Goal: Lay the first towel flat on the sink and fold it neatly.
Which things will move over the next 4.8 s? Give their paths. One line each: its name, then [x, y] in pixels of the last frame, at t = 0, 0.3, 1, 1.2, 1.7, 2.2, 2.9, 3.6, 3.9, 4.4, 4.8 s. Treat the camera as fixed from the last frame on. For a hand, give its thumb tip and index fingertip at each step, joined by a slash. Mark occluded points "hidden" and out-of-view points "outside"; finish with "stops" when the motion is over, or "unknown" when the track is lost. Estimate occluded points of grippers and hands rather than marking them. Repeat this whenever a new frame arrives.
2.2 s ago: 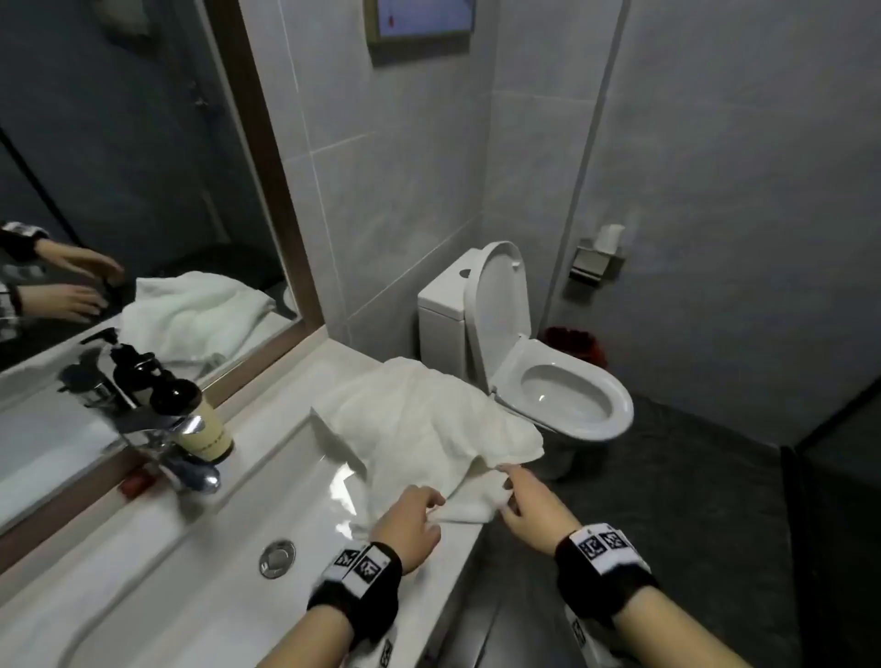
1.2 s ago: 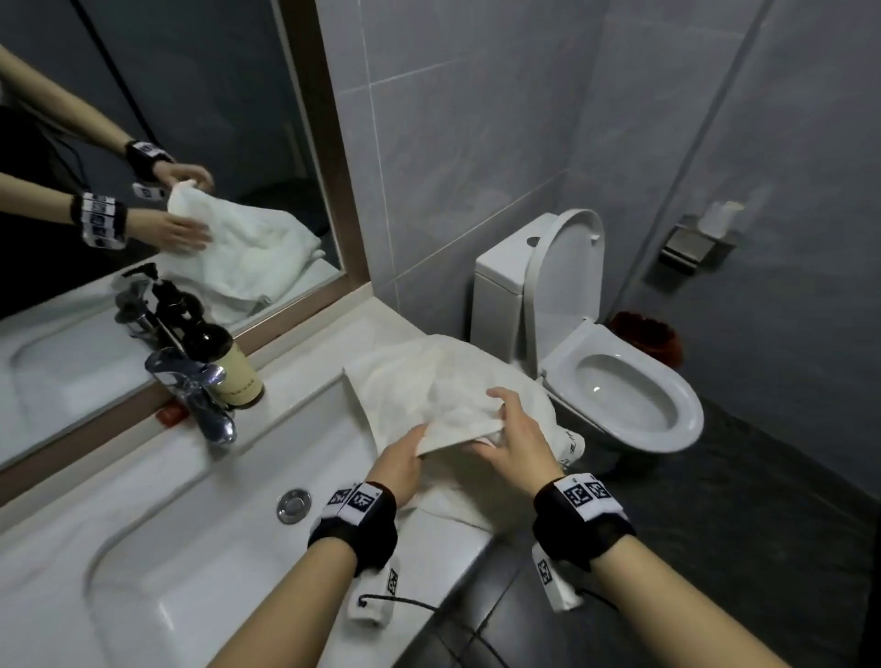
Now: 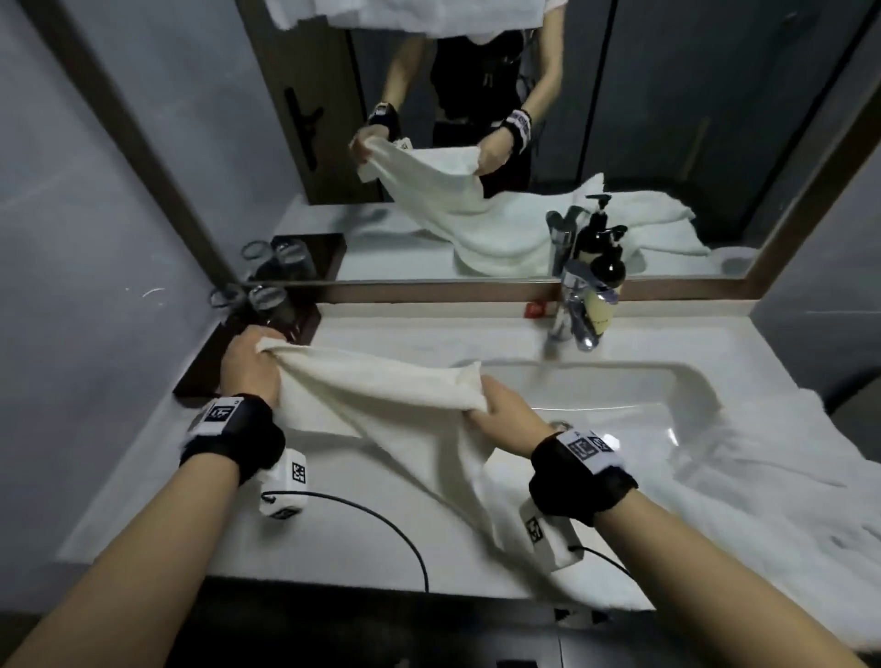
white towel with printed logo: [434, 434] [394, 433] [377, 447] [367, 461] [373, 459] [374, 470] [394, 517] [403, 508] [396, 507] [381, 506] [371, 508]
left hand: [258, 351]/[279, 340] [228, 380]/[225, 370] [214, 480]/[239, 458] [209, 481]/[218, 455] [299, 495]/[318, 476] [277, 554]/[285, 532] [268, 636]/[259, 632] [337, 433]/[347, 411] [354, 420]/[366, 398] [333, 423]/[332, 415] [287, 418]/[292, 409]
right hand: [467, 407]/[462, 386] [297, 482]/[296, 447] [341, 516]/[332, 469] [371, 497]/[374, 452] [444, 482]/[436, 481] [549, 499]/[536, 482] outside/[548, 645] [485, 440]/[474, 435] [449, 431]/[441, 414] [424, 433]/[423, 424] [457, 437]/[460, 434]

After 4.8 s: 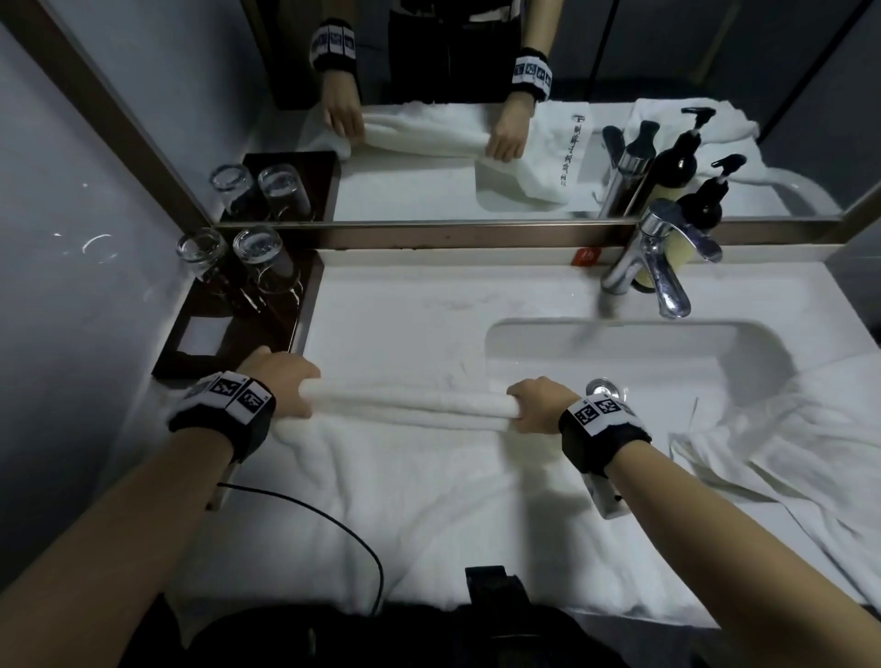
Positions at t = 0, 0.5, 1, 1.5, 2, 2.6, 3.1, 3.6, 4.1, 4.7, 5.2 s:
white towel with printed logo: [413, 496] [395, 480] [394, 463] [413, 474] [420, 460] [378, 470] [355, 450] [352, 456] [338, 449] [297, 476] [251, 497]
left hand: [308, 406]/[311, 393] [229, 347]/[234, 348] [309, 351]/[333, 317] [450, 433]/[458, 393] [479, 441]/[492, 429] [533, 465]/[510, 436] [389, 449]/[402, 431] [378, 460]/[383, 461] [254, 478]/[263, 478] [179, 533]/[187, 540] [122, 569]/[129, 570]
right hand: [513, 420]/[514, 415] [496, 394]/[495, 383] [480, 373]/[478, 334] [618, 477]/[627, 474] [639, 485]/[650, 490] [531, 439]/[510, 405] [489, 463]/[486, 429] [471, 442]/[478, 420] [519, 364]/[506, 374] [383, 434]/[367, 412] [226, 337]/[234, 338]

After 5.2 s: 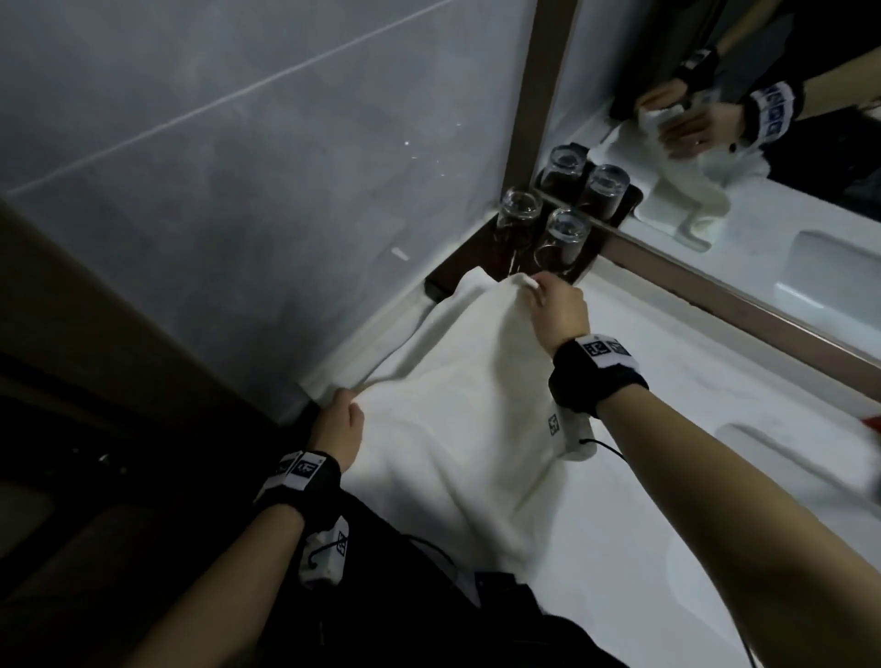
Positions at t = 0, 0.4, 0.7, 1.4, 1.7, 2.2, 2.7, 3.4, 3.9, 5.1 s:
white towel with printed logo: [461, 420] [456, 403] [460, 404] [453, 404] [453, 410] [458, 399] [462, 399] [452, 384] [459, 385] [468, 397]
left hand: [353, 403]/[351, 406] [338, 403]/[336, 410] [344, 409]/[343, 414] [330, 435]/[324, 427] [342, 445]/[337, 436] [346, 409]/[346, 389] [354, 402]/[358, 374] [341, 389]/[340, 375] [408, 422]/[426, 388] [463, 540]/[445, 541]
right hand: [526, 288]/[525, 291] [489, 265]/[488, 271] [482, 270]/[485, 274] [468, 282]/[468, 276] [469, 295]/[483, 298] [499, 254]/[491, 253] [491, 271]/[495, 284] [496, 261]/[480, 240] [537, 361]/[516, 333] [622, 396]/[625, 381]

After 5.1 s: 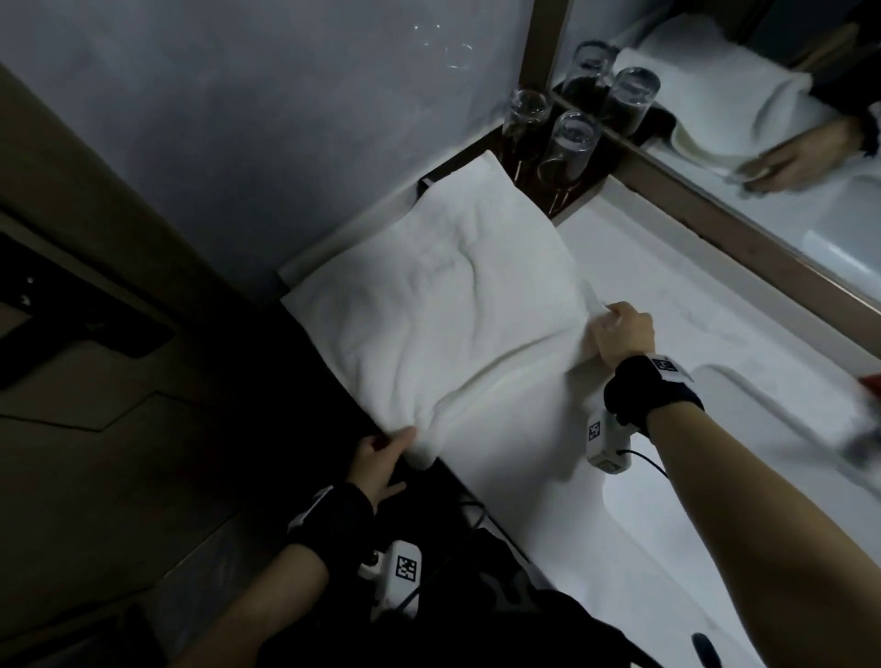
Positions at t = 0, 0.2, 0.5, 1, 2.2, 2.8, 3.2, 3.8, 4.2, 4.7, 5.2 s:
white towel with printed logo: [440, 303] [444, 306] [449, 311] [453, 315] [501, 339] [496, 344] [499, 345] [492, 352] [493, 353] [511, 332] [717, 237]
left hand: [413, 432]/[399, 433] [426, 465]/[409, 450] [406, 488]/[395, 464] [404, 456]/[385, 447] [407, 444]/[454, 404] [357, 390]/[376, 348] [361, 381]/[368, 350] [370, 369]/[348, 369] [347, 370]/[358, 332] [390, 318]/[410, 324] [693, 52]/[704, 30]
right hand: [599, 322]/[608, 310] [606, 324]/[611, 326] [630, 306]/[635, 307] [620, 311]/[637, 291] [468, 479]/[510, 415] [548, 542]/[558, 504] [547, 530]/[568, 496] [543, 525]/[569, 501] [543, 541]/[567, 480] [619, 514]/[602, 489] outside

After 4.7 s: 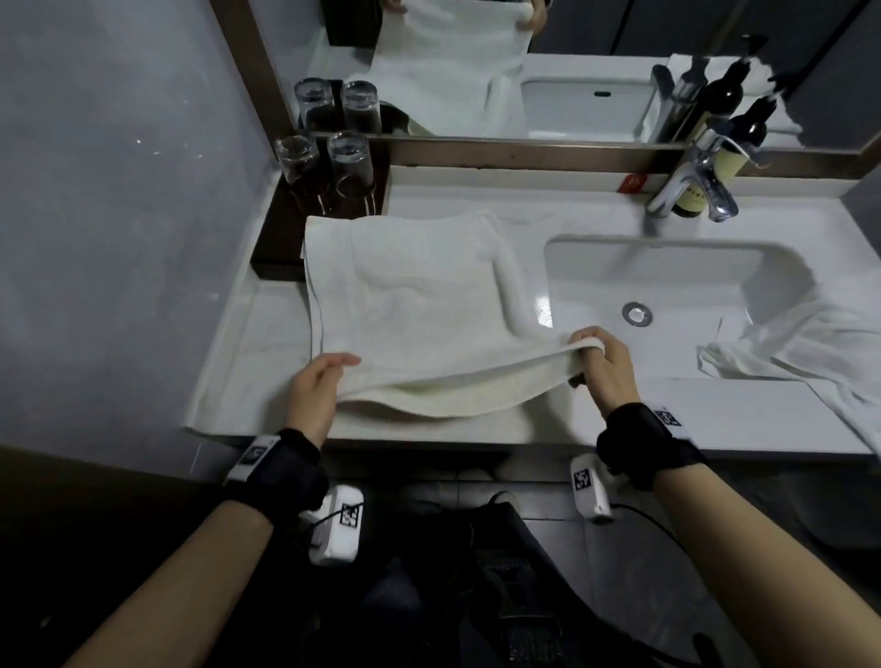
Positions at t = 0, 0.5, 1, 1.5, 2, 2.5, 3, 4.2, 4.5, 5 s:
white towel with printed logo: [427, 310] [501, 152] [511, 131] [471, 304] [477, 332] [485, 338] [485, 338] [483, 334] [489, 301] [486, 285]
left hand: [335, 370]/[355, 361] [409, 46]/[409, 28] [394, 98]/[402, 82] [375, 371]/[378, 373] [377, 428]/[379, 421] [394, 364]/[400, 356] [423, 238]/[426, 226] [424, 227]/[420, 226] [419, 202]/[416, 196] [395, 226]/[409, 220]
right hand: [589, 357]/[570, 350] [673, 114]/[658, 102] [672, 131]/[659, 101] [582, 372]/[569, 379] [598, 434]/[589, 425] [602, 361]/[592, 355] [561, 250]/[559, 241] [572, 242]/[566, 240] [583, 206]/[578, 210] [587, 229]/[590, 227]

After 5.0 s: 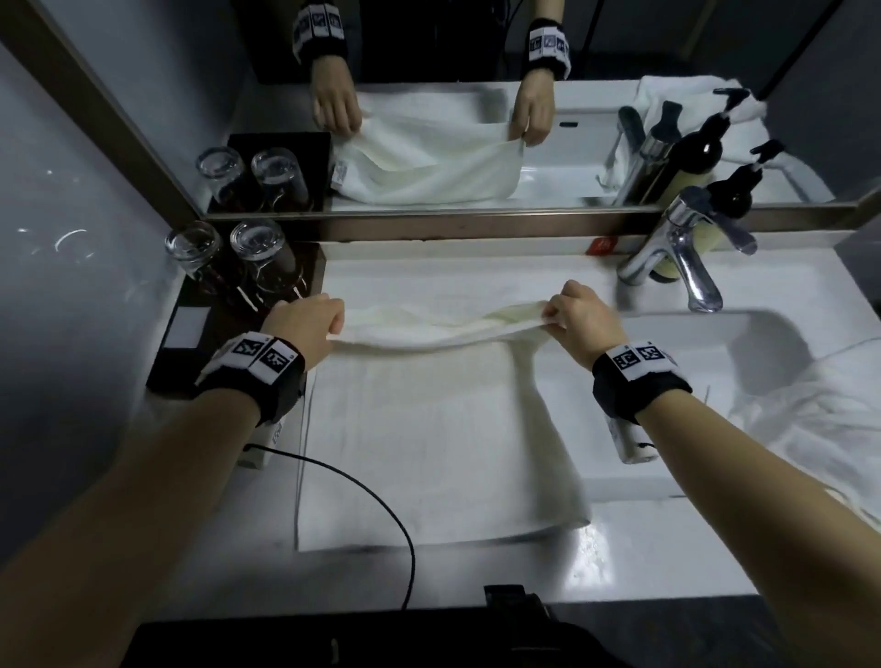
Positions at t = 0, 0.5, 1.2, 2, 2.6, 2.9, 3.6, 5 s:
white towel with printed logo: [429, 406] [437, 419] [433, 419] [440, 386] [444, 457] [438, 465] [436, 473] [434, 479]
left hand: [317, 337]/[333, 332] [356, 337]/[364, 315] [348, 417]/[353, 403] [312, 274]/[324, 245] [309, 508]/[323, 506] [340, 547]/[346, 521] [369, 577]/[361, 543] [322, 431]/[320, 416]
right hand: [548, 324]/[552, 319] [541, 355]/[538, 353] [540, 357]/[535, 354] [570, 286]/[572, 270] [587, 506]/[575, 489] [546, 540]/[541, 496] [516, 566]/[532, 541] [532, 432]/[543, 432]

